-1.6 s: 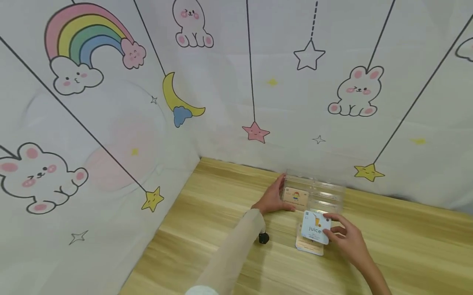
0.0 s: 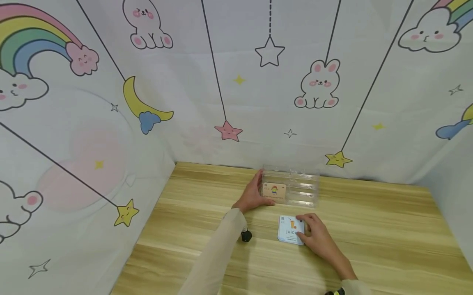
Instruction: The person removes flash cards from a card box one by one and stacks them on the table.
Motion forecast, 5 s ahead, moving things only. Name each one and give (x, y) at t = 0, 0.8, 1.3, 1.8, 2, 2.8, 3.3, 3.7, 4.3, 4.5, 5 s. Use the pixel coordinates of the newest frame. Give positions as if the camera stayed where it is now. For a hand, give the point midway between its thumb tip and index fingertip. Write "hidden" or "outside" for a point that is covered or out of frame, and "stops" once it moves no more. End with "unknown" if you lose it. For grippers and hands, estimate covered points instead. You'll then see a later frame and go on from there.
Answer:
orange flash card with child picture: (274, 191) (274, 191) (274, 191) (273, 191) (273, 191) (273, 192) (275, 191) (281, 195) (290, 212) (291, 221) (291, 229)
right hand: (291, 223) (286, 205) (280, 190) (278, 191) (278, 192) (276, 194) (274, 191) (280, 190) (289, 207) (290, 213) (291, 222)

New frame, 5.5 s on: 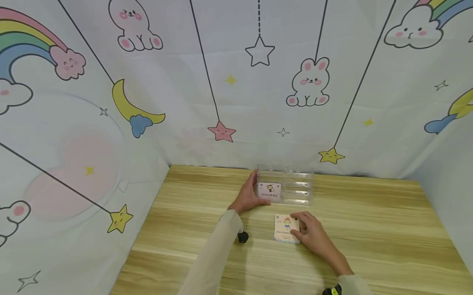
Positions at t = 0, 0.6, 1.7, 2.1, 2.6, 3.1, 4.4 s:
pink monkey flash card: (270, 192) (270, 192) (268, 192) (273, 190) (281, 190) (287, 204) (289, 228)
right hand: (285, 222) (283, 217) (269, 193) (273, 187) (280, 187) (287, 200) (288, 223)

